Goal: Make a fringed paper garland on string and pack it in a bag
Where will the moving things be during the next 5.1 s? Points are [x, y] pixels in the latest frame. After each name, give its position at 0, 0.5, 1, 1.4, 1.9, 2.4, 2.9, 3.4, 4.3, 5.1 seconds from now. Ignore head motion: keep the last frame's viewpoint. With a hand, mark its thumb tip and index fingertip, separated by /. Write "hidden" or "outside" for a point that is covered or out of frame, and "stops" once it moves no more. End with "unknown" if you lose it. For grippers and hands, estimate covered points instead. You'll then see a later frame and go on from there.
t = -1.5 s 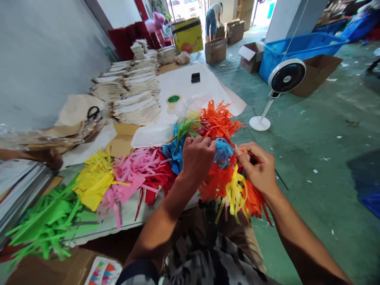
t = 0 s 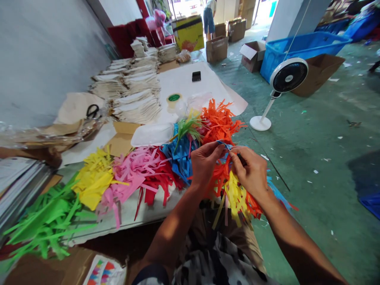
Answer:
multicolored fringed garland on string: [237, 193] [238, 194] [237, 193] [236, 191] [236, 191] [237, 194] [237, 194] [241, 195] [241, 202] [249, 196]
blue paper tassel: [224, 152] [221, 151] [224, 153] [224, 154] [225, 156] [228, 156] [232, 161] [234, 174] [230, 195] [242, 183]
red paper tassel: hidden hidden hidden hidden hidden hidden hidden hidden [241, 162] [198, 142]
left hand: [226, 146]/[224, 144] [222, 145]/[217, 146] [228, 148]/[221, 146] [226, 151]/[224, 149] [229, 150]/[227, 154] [228, 147]/[226, 149] [237, 165]/[236, 150] [222, 192]/[226, 180] [247, 165]/[244, 154] [183, 130]/[175, 120]
right hand: [232, 155]/[228, 156] [228, 158]/[222, 158] [229, 154]/[228, 156] [230, 155]/[228, 158] [229, 155]/[230, 159] [229, 157]/[230, 152] [240, 149]/[240, 151] [254, 148]/[253, 151] [269, 164]/[268, 166] [281, 154]/[281, 155]

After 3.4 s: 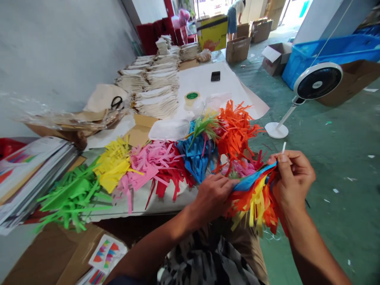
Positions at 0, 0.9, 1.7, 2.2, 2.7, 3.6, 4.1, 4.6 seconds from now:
multicolored fringed garland on string: [256, 202] [259, 210] [268, 204] [262, 204] [263, 201] [259, 200] [257, 201] [256, 202]
blue paper tassel: [251, 180] [247, 201] [261, 190] [253, 189] [245, 185] [236, 183] stops
red paper tassel: hidden [258, 168] [214, 142] [220, 139] [226, 146] [248, 158] [248, 160] [249, 161]
left hand: [235, 196]/[240, 184] [266, 171]/[262, 160] [200, 128]/[194, 117] [215, 150]/[215, 151] [232, 142]/[232, 133] [258, 155]/[248, 152] [254, 151]/[249, 160] [254, 150]/[251, 152]
right hand: [278, 155]/[276, 158] [297, 174]/[295, 176] [312, 165]/[311, 167] [296, 163]/[293, 165] [280, 160]/[275, 163] [259, 156]/[256, 160] [256, 157]/[255, 162] [254, 159]/[254, 165]

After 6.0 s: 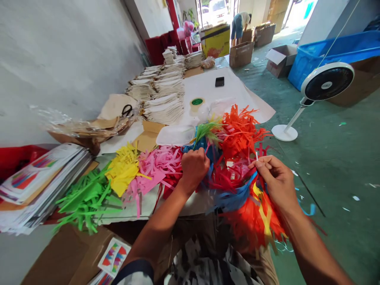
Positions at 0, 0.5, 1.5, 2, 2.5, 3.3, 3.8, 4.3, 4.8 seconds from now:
multicolored fringed garland on string: [252, 207] [256, 209] [253, 210] [255, 208] [255, 208] [258, 209] [256, 207] [248, 202] [245, 200]
blue paper tassel: [233, 198] [233, 197] [236, 212] [234, 205] [237, 201] [244, 207] [240, 202] [232, 194] [231, 194]
red paper tassel: [229, 177] [231, 175] [228, 186] [226, 188] [226, 189] [231, 191] [227, 187] [224, 182] [217, 186]
pink paper tassel: hidden [227, 152] [246, 164] [242, 168] [244, 170] [251, 169] [245, 170] [239, 171] [234, 167]
yellow paper tassel: [215, 123] [215, 123] [215, 123] [215, 123] [215, 123] [215, 123] [215, 123] [222, 138] [221, 140]
light green paper tassel: [205, 131] [205, 131] [205, 131] [205, 131] [205, 131] [205, 131] [205, 131] [219, 149] [189, 136]
left hand: [205, 156]/[203, 157] [226, 150]/[222, 149] [256, 161]/[248, 157] [253, 149]/[248, 155] [257, 158]/[253, 158] [262, 156]/[254, 156] [258, 158]/[256, 157] [205, 155]/[204, 153] [207, 157]/[204, 155]

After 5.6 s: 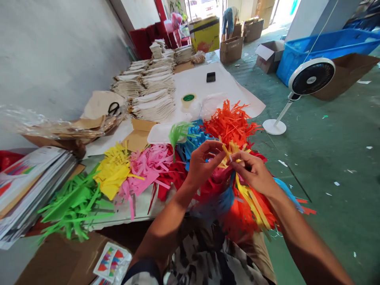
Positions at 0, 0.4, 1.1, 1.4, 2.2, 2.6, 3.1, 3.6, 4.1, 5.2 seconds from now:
blue paper tassel: [217, 206] [220, 207] [222, 209] [221, 205] [216, 198] [217, 200] [218, 200] [220, 200] [217, 198] [214, 209]
yellow paper tassel: [230, 153] [227, 154] [229, 153] [231, 152] [226, 154] [230, 152] [229, 156] [238, 150] [237, 148] [209, 177]
left hand: [227, 152]/[224, 149] [227, 152]/[223, 149] [229, 152]/[225, 150] [230, 154]/[223, 152] [228, 149]/[227, 151] [233, 157]/[230, 159] [238, 156]/[234, 153] [235, 152]/[232, 153] [236, 153]/[232, 154] [217, 156]/[216, 156]
right hand: [227, 166]/[230, 165] [228, 165]/[230, 165] [229, 163]/[232, 164] [227, 162]/[230, 163] [232, 157]/[231, 160] [233, 158]/[232, 161] [236, 160]/[233, 160] [231, 158]/[232, 154] [235, 154]/[233, 154] [221, 159]/[223, 161]

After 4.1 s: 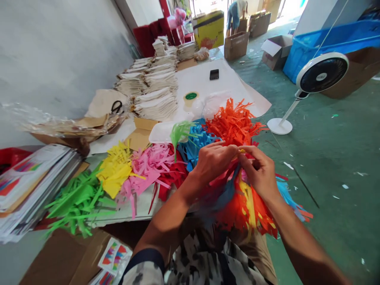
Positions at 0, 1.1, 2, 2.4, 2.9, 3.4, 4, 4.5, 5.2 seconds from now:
multicolored fringed garland on string: [240, 201] [232, 204] [232, 200] [233, 200] [232, 200] [232, 201] [231, 199] [231, 199] [234, 200]
blue paper tassel: [218, 201] [215, 212] [215, 204] [214, 203] [213, 206] stops
yellow paper tassel: [240, 151] [213, 179] [211, 169] [211, 169] [223, 170] [222, 172] [213, 174] [212, 177] [214, 178]
light green paper tassel: [180, 132] [180, 132] [185, 134] [200, 156] [202, 156] [202, 156] [213, 155] [217, 163] [219, 167]
left hand: [239, 155]/[235, 156] [220, 157]/[218, 157] [169, 153]/[179, 147] [209, 155]/[210, 156] [225, 162]/[224, 161] [225, 162]/[220, 163] [214, 148]/[213, 155] [225, 158]/[221, 152] [224, 157]/[226, 157]
right hand: [238, 155]/[236, 155] [223, 160]/[225, 163] [230, 158]/[231, 160] [231, 157]/[231, 160] [226, 158]/[226, 160] [226, 157]/[226, 160] [225, 160]/[226, 163] stops

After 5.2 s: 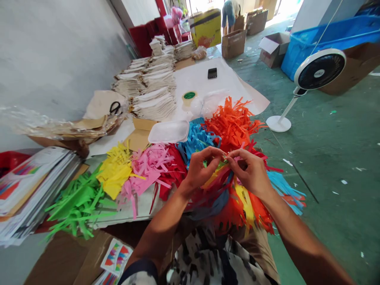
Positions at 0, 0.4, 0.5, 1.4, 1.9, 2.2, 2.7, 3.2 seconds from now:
multicolored fringed garland on string: [234, 198] [234, 198] [234, 198] [233, 198] [233, 199] [233, 199] [237, 199] [244, 216]
blue paper tassel: [214, 206] [213, 201] [214, 200] [213, 203] [213, 203] [213, 203] [223, 206] [244, 232]
yellow paper tassel: [214, 177] [214, 176] [214, 176] [213, 175] [213, 178] [213, 178] [213, 184] [217, 209]
light green paper tassel: [218, 165] [225, 157] [225, 156] [218, 157] [219, 161] [221, 159] hidden hidden
left hand: [223, 156]/[225, 156] [229, 157]/[223, 157] [228, 155]/[224, 155] [224, 153]/[221, 151] [225, 157]/[223, 155] [225, 154]/[222, 155] [236, 153]/[233, 152] [251, 164]/[247, 161]
right hand: [227, 158]/[227, 161] [229, 156]/[229, 159] [229, 155]/[229, 158] [227, 158]/[227, 160] [227, 159]/[226, 162] [226, 159]/[226, 161] [235, 157]/[233, 156] [248, 166]/[248, 172]

